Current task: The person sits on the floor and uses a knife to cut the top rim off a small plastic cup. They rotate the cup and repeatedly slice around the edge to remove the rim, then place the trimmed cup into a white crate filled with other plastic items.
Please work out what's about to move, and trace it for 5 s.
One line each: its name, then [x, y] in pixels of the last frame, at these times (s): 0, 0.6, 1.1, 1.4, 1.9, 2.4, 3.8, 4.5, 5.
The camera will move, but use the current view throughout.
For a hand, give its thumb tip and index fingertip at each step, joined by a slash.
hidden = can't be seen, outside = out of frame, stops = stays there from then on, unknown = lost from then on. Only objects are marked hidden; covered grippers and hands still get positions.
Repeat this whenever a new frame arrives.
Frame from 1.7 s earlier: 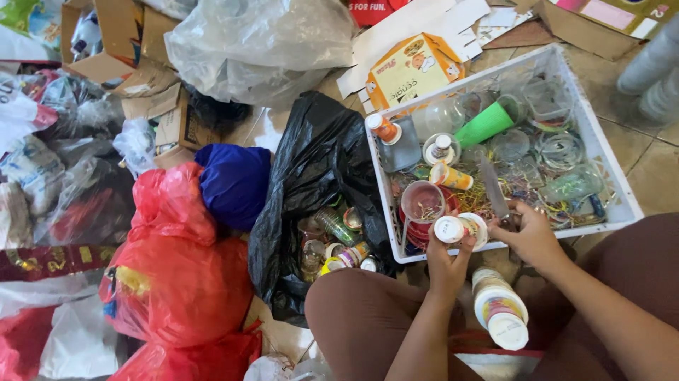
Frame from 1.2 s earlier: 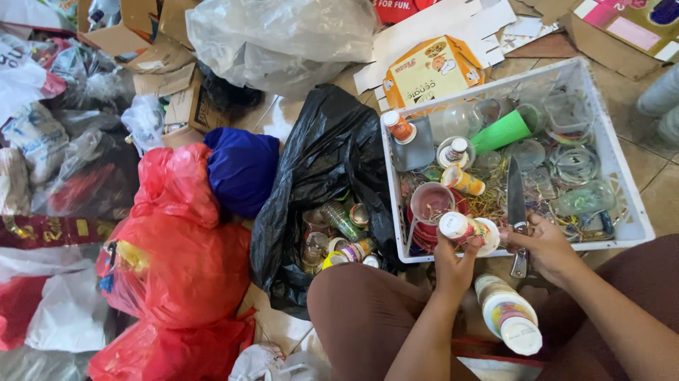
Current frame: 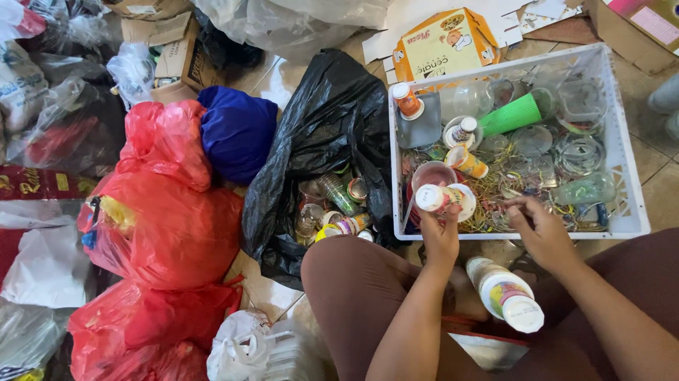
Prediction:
small white plastic cup with red printed label: [445, 199] [437, 198] [440, 200] [453, 203] [454, 203] [428, 197] [464, 201] [488, 209] [491, 211]
metal kitchen knife: [522, 205] [492, 208] [495, 209] [498, 207] [527, 205] [493, 208] [514, 195] [528, 192] [530, 192]
left hand: [455, 206]/[437, 187] [442, 204]/[423, 189] [444, 205]/[433, 196] [459, 209]/[445, 193] [462, 208]/[444, 193] [435, 201]/[415, 189] [473, 209]/[455, 193] [500, 220]/[478, 193] [499, 222]/[480, 193]
right hand: [513, 212]/[507, 206] [504, 222]/[504, 207] [502, 223]/[506, 211] [505, 220]/[507, 207] [514, 211]/[511, 204] [503, 221]/[508, 209] [515, 208]/[519, 197] [518, 215]/[534, 188] [519, 216]/[537, 186]

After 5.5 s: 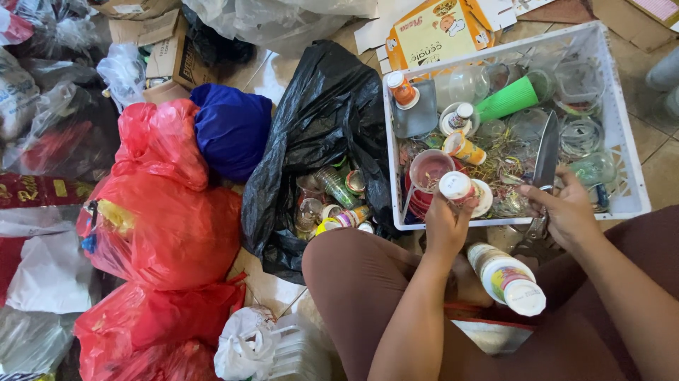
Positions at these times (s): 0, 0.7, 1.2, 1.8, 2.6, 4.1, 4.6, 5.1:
small white plastic cup with red printed label: [464, 193] [462, 188] [433, 181] [423, 177] [426, 180] [418, 180] stops
metal kitchen knife: [544, 173] [531, 175] [499, 194] [485, 212] [488, 215] [477, 216] [481, 211] [482, 211]
left hand: [475, 201]/[454, 184] [466, 198]/[442, 174] [430, 191]/[426, 175] [416, 187]/[412, 171] [422, 186]/[415, 173] [411, 185]/[410, 178] stops
right hand: [528, 193]/[545, 173] [524, 195]/[534, 168] [511, 199]/[502, 202] [502, 216]/[500, 228] [505, 217]/[504, 222] [497, 222]/[495, 230] [500, 214]/[500, 226] [500, 215]/[500, 229]

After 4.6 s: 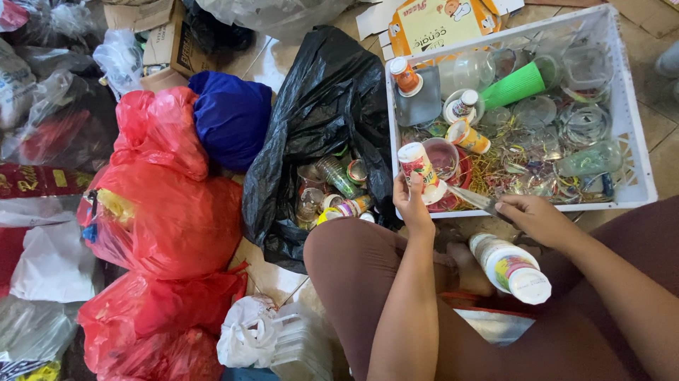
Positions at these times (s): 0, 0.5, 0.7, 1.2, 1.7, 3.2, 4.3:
small white plastic cup with red printed label: [421, 171] [420, 171] [420, 171] [420, 171] [450, 175] [487, 183] [538, 269]
metal kitchen knife: [483, 203] [484, 204] [484, 205] [483, 205] [513, 187] [519, 201] [537, 181]
left hand: [416, 177]/[412, 168] [415, 177]/[413, 168] [413, 177]/[411, 168] [415, 177]/[412, 170] [455, 182]/[439, 168] [495, 194]/[469, 178] [539, 282]/[520, 240]
right hand: [502, 207]/[501, 219] [502, 208]/[502, 222] [502, 208]/[502, 223] [500, 211]/[495, 218] [502, 199]/[499, 199] [504, 203]/[507, 209] [517, 187]/[512, 171]

